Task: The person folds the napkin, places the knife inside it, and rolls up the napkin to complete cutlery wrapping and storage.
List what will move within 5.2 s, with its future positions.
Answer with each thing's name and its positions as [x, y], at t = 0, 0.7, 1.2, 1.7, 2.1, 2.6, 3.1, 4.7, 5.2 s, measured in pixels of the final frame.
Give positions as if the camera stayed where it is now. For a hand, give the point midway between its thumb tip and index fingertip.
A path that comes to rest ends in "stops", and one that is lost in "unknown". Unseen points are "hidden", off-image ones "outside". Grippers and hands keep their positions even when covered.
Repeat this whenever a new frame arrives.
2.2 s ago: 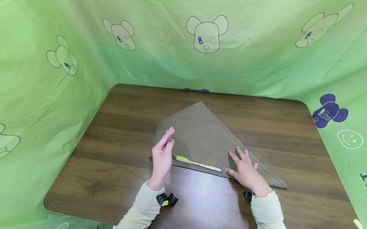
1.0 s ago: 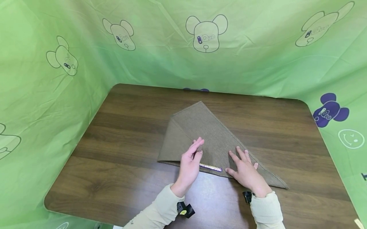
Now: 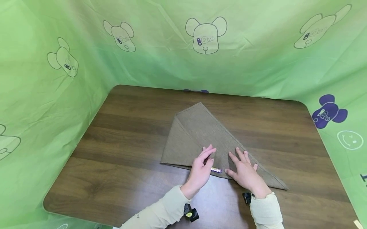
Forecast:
left hand: [219, 154] [222, 160] [223, 165] [224, 165] [226, 165] [210, 164] [203, 173] [202, 178] unknown

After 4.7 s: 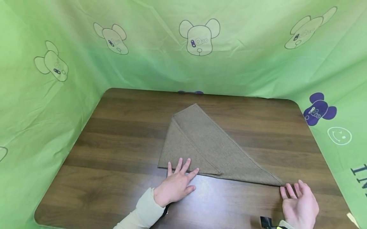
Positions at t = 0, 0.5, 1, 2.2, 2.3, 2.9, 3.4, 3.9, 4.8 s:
brown cloth napkin: [202, 145] [202, 145] [202, 145] [201, 144] [201, 145] [200, 145] [199, 145] [197, 144] [194, 142]
right hand: [304, 181] [290, 179] [277, 174] [282, 166] [282, 165] [281, 159] [273, 154] [257, 148] [227, 145]

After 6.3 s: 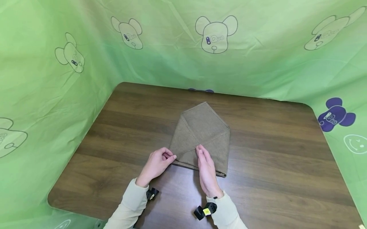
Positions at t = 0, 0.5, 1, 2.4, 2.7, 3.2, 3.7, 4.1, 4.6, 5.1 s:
left hand: [177, 158] [173, 159] [171, 160] [176, 168] [175, 169] [174, 163] [172, 163] [172, 162] [174, 160] [174, 158]
right hand: [204, 149] [204, 155] [217, 168] [217, 173] [218, 172] [219, 172] [219, 171] [220, 171] stops

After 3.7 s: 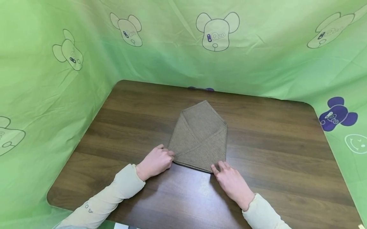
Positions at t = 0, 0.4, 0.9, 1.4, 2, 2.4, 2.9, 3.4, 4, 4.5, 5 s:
left hand: [172, 162] [172, 161] [174, 159] [173, 157] [174, 153] [174, 153] [174, 153] [174, 152] [174, 151] [176, 150] [172, 154]
right hand: [219, 171] [220, 170] [221, 170] [223, 171] [227, 167] [228, 167] [226, 164] stops

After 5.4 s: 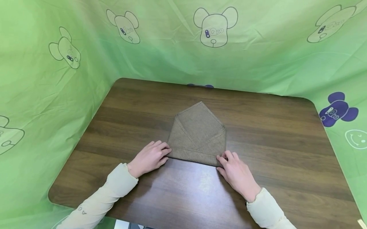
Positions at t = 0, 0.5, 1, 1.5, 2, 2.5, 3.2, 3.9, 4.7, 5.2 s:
left hand: [173, 155] [171, 156] [170, 155] [170, 152] [170, 148] [170, 144] [170, 140] stops
right hand: [222, 164] [223, 163] [225, 164] [227, 164] [228, 162] [228, 158] [228, 155] [226, 151] stops

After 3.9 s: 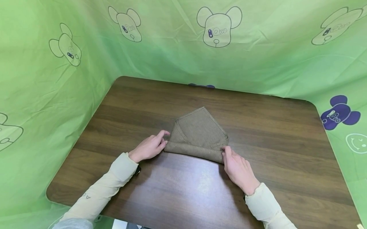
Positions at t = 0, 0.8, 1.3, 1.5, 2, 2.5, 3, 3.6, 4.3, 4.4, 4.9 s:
left hand: [171, 139] [172, 139] [171, 140] [171, 140] [172, 146] [173, 150] [172, 149] [171, 147] [170, 145] [170, 144] [170, 139]
right hand: [227, 153] [228, 152] [229, 153] [229, 154] [228, 158] [226, 162] [226, 161] [227, 160] stops

